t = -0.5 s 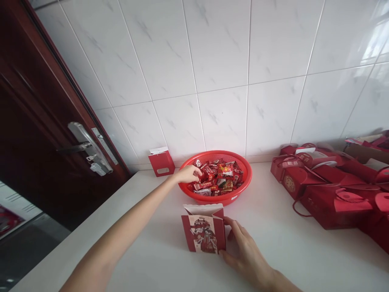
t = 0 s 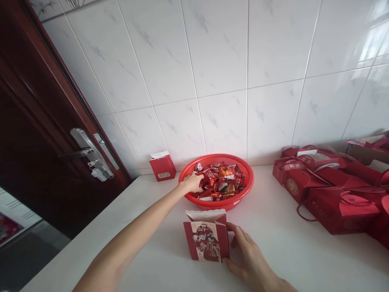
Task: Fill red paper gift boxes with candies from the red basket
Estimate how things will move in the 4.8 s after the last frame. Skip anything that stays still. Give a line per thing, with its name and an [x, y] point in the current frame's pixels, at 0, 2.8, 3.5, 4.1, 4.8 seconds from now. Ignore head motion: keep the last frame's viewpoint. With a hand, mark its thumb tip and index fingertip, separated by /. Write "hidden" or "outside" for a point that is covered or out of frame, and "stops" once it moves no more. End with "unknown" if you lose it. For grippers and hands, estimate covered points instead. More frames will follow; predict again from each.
left hand: [201, 191]/[202, 182] [219, 183]/[218, 183] [205, 182]/[206, 174] [202, 181]/[202, 179] [206, 188]/[204, 182]

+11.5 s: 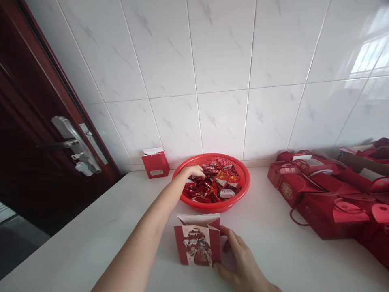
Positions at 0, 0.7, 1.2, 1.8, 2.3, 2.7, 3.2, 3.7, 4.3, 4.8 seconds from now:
red candy packet with black and white label: hidden hidden [210, 182] [216, 169] [213, 174] [216, 173] [224, 174] [226, 170] stops
left hand: [204, 180]/[202, 179] [208, 176]/[207, 179] [215, 185]/[213, 184] [215, 170]/[217, 167] [215, 167]/[214, 170] [216, 168]/[214, 170] [199, 170]/[200, 170] [199, 188]/[195, 184] [199, 192]/[197, 190] [202, 189]/[201, 186]
right hand: [221, 268]/[215, 231] [221, 266]/[216, 232] [221, 266]/[218, 230] [212, 172]/[218, 168] [215, 167]/[217, 170] [219, 166]/[223, 171] [228, 163]/[230, 168] [225, 167]/[228, 169] stops

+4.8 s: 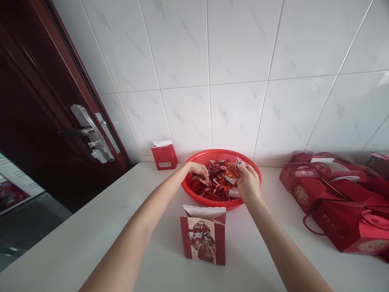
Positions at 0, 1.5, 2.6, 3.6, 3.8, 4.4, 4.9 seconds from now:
red candy packet with black and white label: [238, 165] [231, 166] [240, 166] [234, 165] [232, 167] stops
small dark red wrapped candy: hidden hidden hidden [226, 156] [222, 161] stops
left hand: [209, 184]/[208, 181] [210, 162]/[214, 155] [224, 159]/[224, 157] [229, 156]/[227, 162] [224, 165]/[228, 159] [223, 166]/[222, 158] [225, 165]/[225, 164]
right hand: [236, 163]/[240, 165] [228, 165]/[233, 163] [238, 165]/[241, 166] [233, 162]/[235, 163] [232, 161]/[234, 164] [229, 161]/[228, 160] [230, 161]/[229, 163]

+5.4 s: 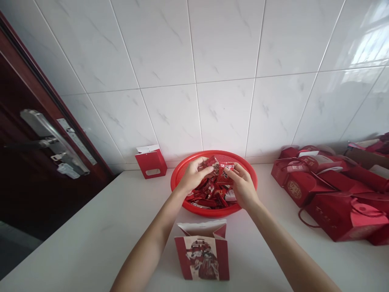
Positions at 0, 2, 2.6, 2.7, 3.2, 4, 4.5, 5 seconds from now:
red candy packet with black and white label: [226, 172] [224, 172] [225, 174] [228, 172] [227, 170] [232, 168] stops
left hand: [216, 166]/[215, 164] [214, 166]/[211, 168] [212, 169]/[213, 174] [207, 173]/[208, 178] [212, 207]/[208, 205] [215, 206]/[211, 206] [215, 185]/[213, 188] [208, 171]/[209, 177]
right hand: [224, 166]/[224, 166] [222, 167]/[224, 169] [223, 165]/[223, 168] [224, 165]/[225, 168] [226, 166]/[227, 167] [229, 168]/[233, 170] stops

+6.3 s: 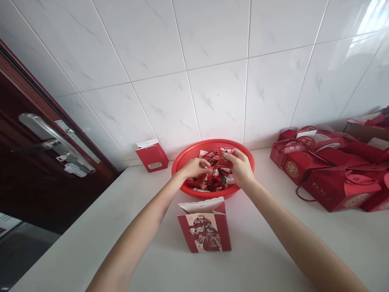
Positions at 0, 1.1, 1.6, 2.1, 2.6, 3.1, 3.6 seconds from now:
left hand: [212, 172]/[210, 169] [210, 158]/[210, 158] [204, 172]/[210, 171] [208, 165]/[208, 164] [203, 158]/[206, 159] [210, 165]/[213, 166] [206, 165]/[209, 166]

